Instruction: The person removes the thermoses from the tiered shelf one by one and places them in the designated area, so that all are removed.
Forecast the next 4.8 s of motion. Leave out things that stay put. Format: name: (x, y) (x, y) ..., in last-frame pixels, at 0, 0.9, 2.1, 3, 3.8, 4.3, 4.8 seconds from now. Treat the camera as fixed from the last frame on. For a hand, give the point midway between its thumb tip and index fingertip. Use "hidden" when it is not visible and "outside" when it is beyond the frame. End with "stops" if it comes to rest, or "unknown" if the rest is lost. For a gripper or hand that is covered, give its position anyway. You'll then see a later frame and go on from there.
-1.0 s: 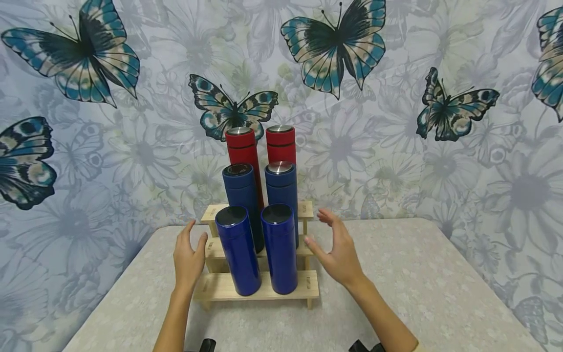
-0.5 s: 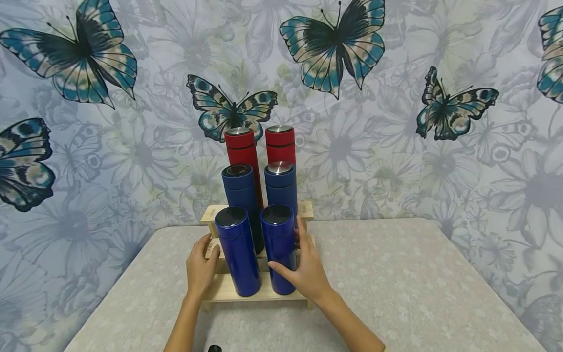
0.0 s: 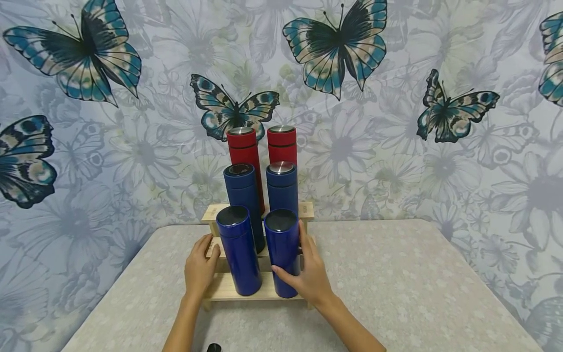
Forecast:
glossy blue thermos: (283, 253) (344, 199) (333, 221) stops
glossy blue thermos: (240, 250) (240, 250) (240, 250) (240, 250) (239, 251) (252, 255) (343, 210)
right hand: (280, 246) (341, 196) (329, 214) (278, 222) (234, 247) (249, 255) (342, 215)

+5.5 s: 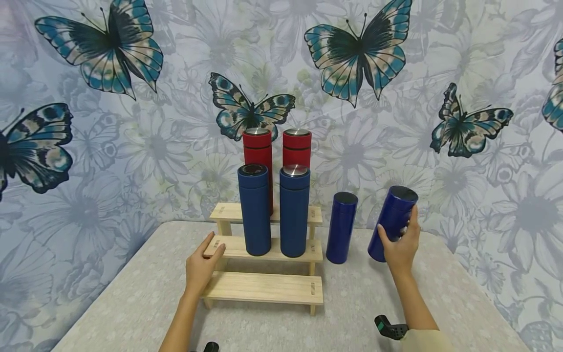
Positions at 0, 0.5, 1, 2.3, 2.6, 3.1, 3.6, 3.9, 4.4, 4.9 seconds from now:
glossy blue thermos: (391, 224) (385, 230) (385, 230) (378, 227) stops
matte blue thermos with silver top: (294, 211) (294, 211) (294, 211) (294, 211) (294, 211) (294, 211) (298, 206) (303, 210) (355, 216) (434, 212)
right hand: (389, 216) (384, 222) (383, 224) (375, 214) (346, 204) (298, 210) (294, 208) (299, 213) (351, 221) (424, 219)

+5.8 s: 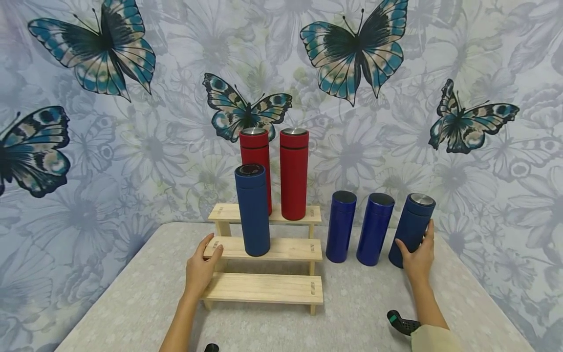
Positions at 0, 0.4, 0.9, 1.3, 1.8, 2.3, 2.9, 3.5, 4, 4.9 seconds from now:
matte blue thermos with black top: (253, 211) (253, 211) (253, 211) (253, 211) (253, 211) (253, 211) (254, 211) (315, 232) (414, 242) (432, 257)
right hand: (406, 230) (404, 230) (406, 232) (404, 226) (332, 206) (259, 205) (249, 214) (313, 239) (410, 247) (430, 255)

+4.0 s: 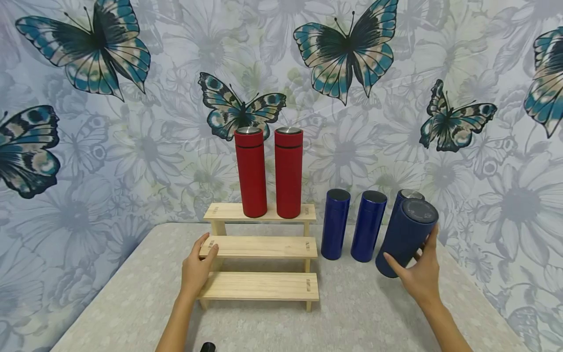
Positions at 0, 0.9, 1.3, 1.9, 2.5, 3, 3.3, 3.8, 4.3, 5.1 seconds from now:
matte blue thermos with black top: (406, 238) (423, 252) stops
red thermos: (289, 173) (289, 173) (289, 173) (289, 173) (290, 174) (322, 197) (357, 219) (383, 244) (381, 250) (382, 251)
right hand: (402, 242) (422, 250) (408, 226) (309, 187) (287, 181) (317, 207) (349, 228) (374, 247) (374, 253) (375, 254)

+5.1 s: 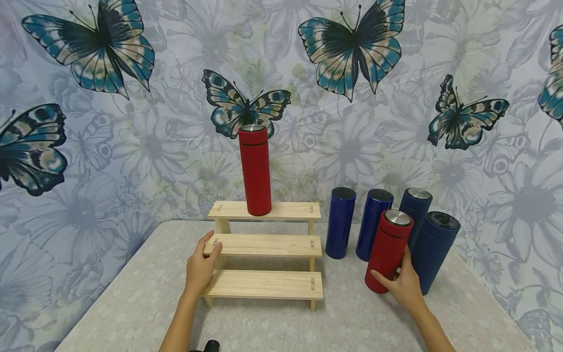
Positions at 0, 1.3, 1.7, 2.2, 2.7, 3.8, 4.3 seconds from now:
red thermos: (256, 170) (256, 170) (256, 170) (256, 171) (258, 172) (352, 238) (351, 251)
right hand: (381, 254) (317, 218) (276, 207) (253, 172) (252, 172) (342, 243) (344, 251)

